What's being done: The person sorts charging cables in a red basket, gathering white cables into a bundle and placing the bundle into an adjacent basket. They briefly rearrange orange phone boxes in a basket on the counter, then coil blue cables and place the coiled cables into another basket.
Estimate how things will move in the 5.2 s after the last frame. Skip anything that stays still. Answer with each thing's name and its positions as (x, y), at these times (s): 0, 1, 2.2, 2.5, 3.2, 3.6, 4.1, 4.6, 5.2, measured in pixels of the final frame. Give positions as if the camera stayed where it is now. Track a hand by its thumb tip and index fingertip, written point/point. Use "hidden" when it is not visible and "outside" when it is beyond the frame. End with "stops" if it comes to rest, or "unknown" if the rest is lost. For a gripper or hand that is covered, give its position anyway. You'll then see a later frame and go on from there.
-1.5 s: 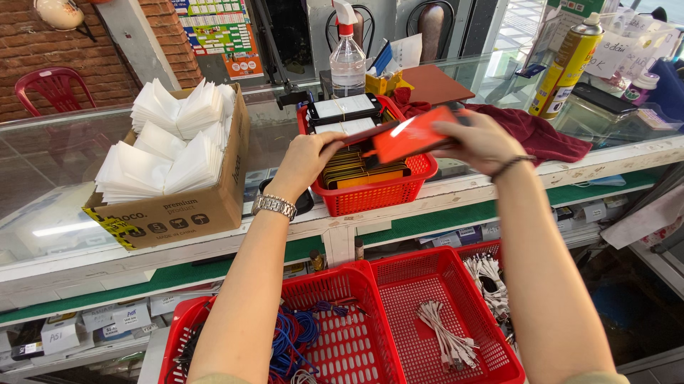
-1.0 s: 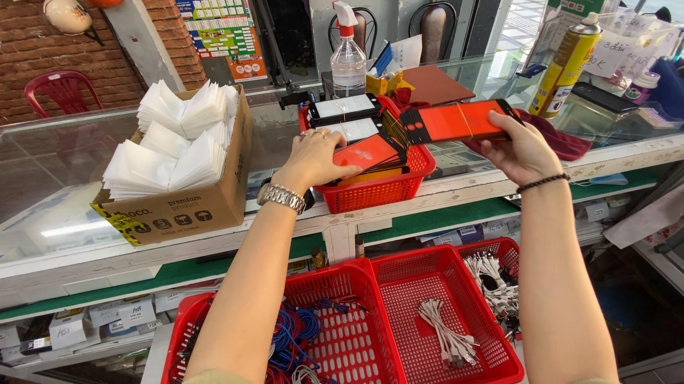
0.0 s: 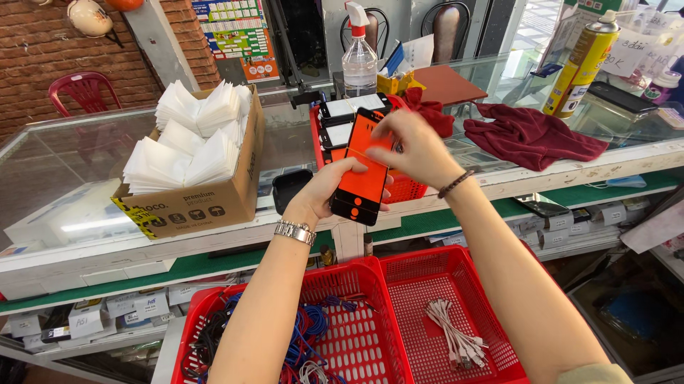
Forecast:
banded stack of orange phone screens: (363, 166) (371, 148) (362, 150) stops
bundle of short white cables: (454, 333) (454, 333) (454, 333) (452, 338) (428, 303) (408, 286) (390, 306) (401, 313) (407, 311)
single short white cable: hidden hidden hidden hidden hidden (452, 343) (443, 334) (441, 330) (418, 310)
left hand: (362, 163)/(381, 166) (369, 139)/(380, 151) (395, 202)/(398, 198) (444, 292)/(445, 305) (435, 292)/(446, 299) (400, 270)/(412, 278) (386, 281)/(391, 293) (394, 292)/(406, 295) (404, 285)/(412, 300)
right hand: (375, 147)/(381, 131) (398, 117)/(392, 119) (489, 166)/(478, 175) (428, 313)/(447, 310) (432, 322)/(437, 309) (432, 282)/(418, 270) (438, 325)/(448, 319) (441, 336)/(450, 326) (420, 304)/(418, 312)

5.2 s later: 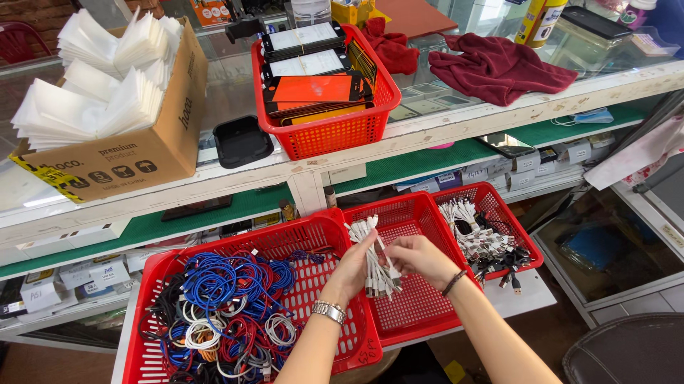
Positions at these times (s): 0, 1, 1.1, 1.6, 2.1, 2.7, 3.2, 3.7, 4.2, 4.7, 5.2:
bundle of short white cables: (374, 258) (383, 262) (382, 261) (389, 267) (388, 275) (387, 262) (377, 250) (373, 215) (380, 229) (393, 242) (402, 232)
thin rubber band: hidden hidden hidden hidden hidden hidden hidden hidden (398, 224) (397, 229) (414, 223)
left hand: (373, 234)/(381, 247) (364, 235)/(391, 239) (367, 234)/(389, 234) (385, 242)/(400, 247) (391, 246)/(399, 254) (398, 246)/(401, 249) (387, 250)/(383, 258) (376, 220)/(373, 227) (375, 219)/(385, 223) (394, 234)/(392, 225) (390, 223)/(395, 214)
right hand: (388, 250)/(386, 258) (369, 210)/(367, 200) (369, 209)/(367, 200) (371, 233)/(368, 222) (368, 235)/(365, 229) (373, 233)/(370, 218) (400, 200)/(383, 194) (386, 235)/(386, 240) (432, 230)/(415, 207) (399, 229)/(415, 197) (450, 229)/(439, 208)

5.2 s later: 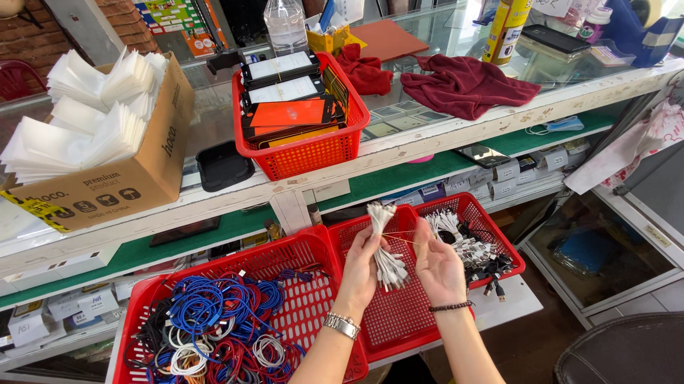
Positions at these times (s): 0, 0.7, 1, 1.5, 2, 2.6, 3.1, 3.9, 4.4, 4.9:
bundle of short white cables: (383, 245) (375, 257) (385, 254) (476, 219) (477, 236) stops
small purple cable bundle: (298, 275) (298, 275) (298, 275) (298, 275) (298, 275) (304, 280) (390, 208) (433, 236) stops
blue charging cable: hidden hidden hidden hidden hidden hidden hidden hidden (249, 298) (300, 254)
left hand: (375, 236)/(380, 228) (389, 263)/(385, 252) (391, 248)/(385, 245) (387, 239)/(396, 237) (257, 286)/(266, 281) (304, 287)/(315, 288) (365, 238)/(368, 226) (272, 272)/(281, 267) (244, 289)/(246, 281) (249, 268)/(256, 261)
right hand: (434, 239)/(423, 220) (397, 248)/(389, 237) (404, 239)/(409, 223) (464, 228)/(478, 216) (343, 236)/(342, 230) (311, 287)/(312, 267) (393, 229)/(394, 226) (331, 232)/(329, 220) (254, 287)/(252, 279) (283, 222)/(289, 236)

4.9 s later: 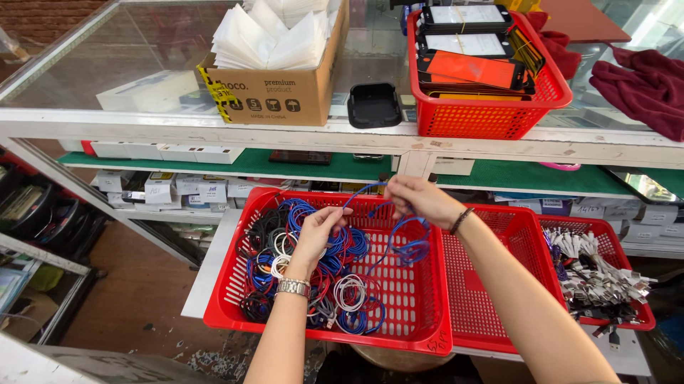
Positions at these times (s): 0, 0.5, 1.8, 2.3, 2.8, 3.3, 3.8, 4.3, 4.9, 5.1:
blue charging cable: (393, 219) (369, 222) (345, 207) (331, 213) (368, 206) (369, 216) (323, 211) (327, 211) (349, 213) (366, 189)
left hand: (342, 212)/(348, 209) (347, 209)/(353, 204) (307, 189)/(322, 191) (320, 174)/(335, 170) (343, 219)/(335, 221) (351, 241)/(356, 237) (295, 177)/(301, 181) (264, 168)/(271, 164) (320, 165)/(324, 168) (332, 205)/(323, 203)
right hand: (391, 182)/(389, 197) (374, 176)/(367, 187) (369, 235)/(360, 234) (335, 265)/(328, 267) (379, 204)/(378, 193) (364, 190)/(366, 200) (344, 244)/(341, 255) (361, 245)/(352, 268) (383, 237)/(370, 250) (405, 187)/(397, 191)

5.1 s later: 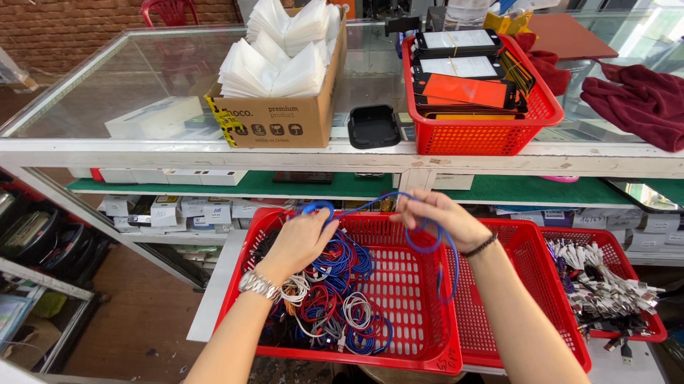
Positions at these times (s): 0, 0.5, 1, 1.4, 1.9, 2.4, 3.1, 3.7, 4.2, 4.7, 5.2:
blue charging cable: (369, 207) (341, 215) (357, 218) (341, 232) (348, 220) (334, 197) (281, 202) (313, 227) (345, 230) (389, 219) (462, 240)
left hand: (336, 224)/(327, 222) (301, 182)/(308, 183) (335, 232)/(327, 236) (336, 222)/(333, 227) (336, 227)/(339, 236) (323, 212)/(318, 216) (252, 183)/(258, 177) (299, 217)/(297, 236) (339, 222)/(337, 243) (397, 221)/(396, 223) (449, 261)/(447, 251)
right hand: (407, 204)/(399, 208) (362, 236)/(356, 263) (412, 193)/(402, 203) (340, 264)/(336, 281) (380, 223)/(373, 234) (372, 230)/(361, 235) (335, 309)/(334, 317) (389, 225)/(386, 226) (373, 212)/(368, 213) (383, 242)/(369, 242) (461, 244)/(456, 238)

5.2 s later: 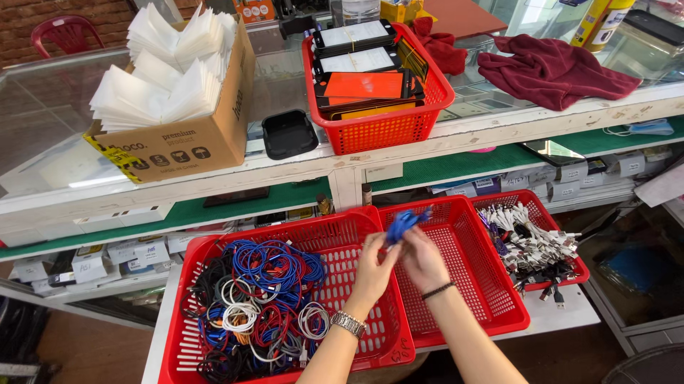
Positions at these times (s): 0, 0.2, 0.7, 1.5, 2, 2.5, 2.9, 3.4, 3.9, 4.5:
blue charging cable: (403, 225) (414, 223) (404, 239) (396, 245) stops
blue charging cable: hidden hidden (251, 250) (296, 199) (339, 216) (303, 240) (319, 245) (315, 250) (321, 260) (280, 226)
left hand: (398, 247)/(395, 237) (365, 253)/(362, 240) (269, 256)/(253, 246) (239, 225)/(232, 214) (330, 286)/(337, 278) (298, 229)/(298, 206) (294, 253)/(274, 245) (298, 243)/(310, 242) (297, 250)/(285, 233) (240, 198)/(264, 199)
right hand: (408, 227)/(402, 222) (415, 220)/(410, 218) (404, 233)/(420, 214) (339, 200)/(349, 219) (375, 148)/(378, 171) (317, 232)/(317, 220) (324, 229)/(330, 227) (319, 238)/(309, 241) (323, 256)/(315, 245) (300, 250)/(290, 239)

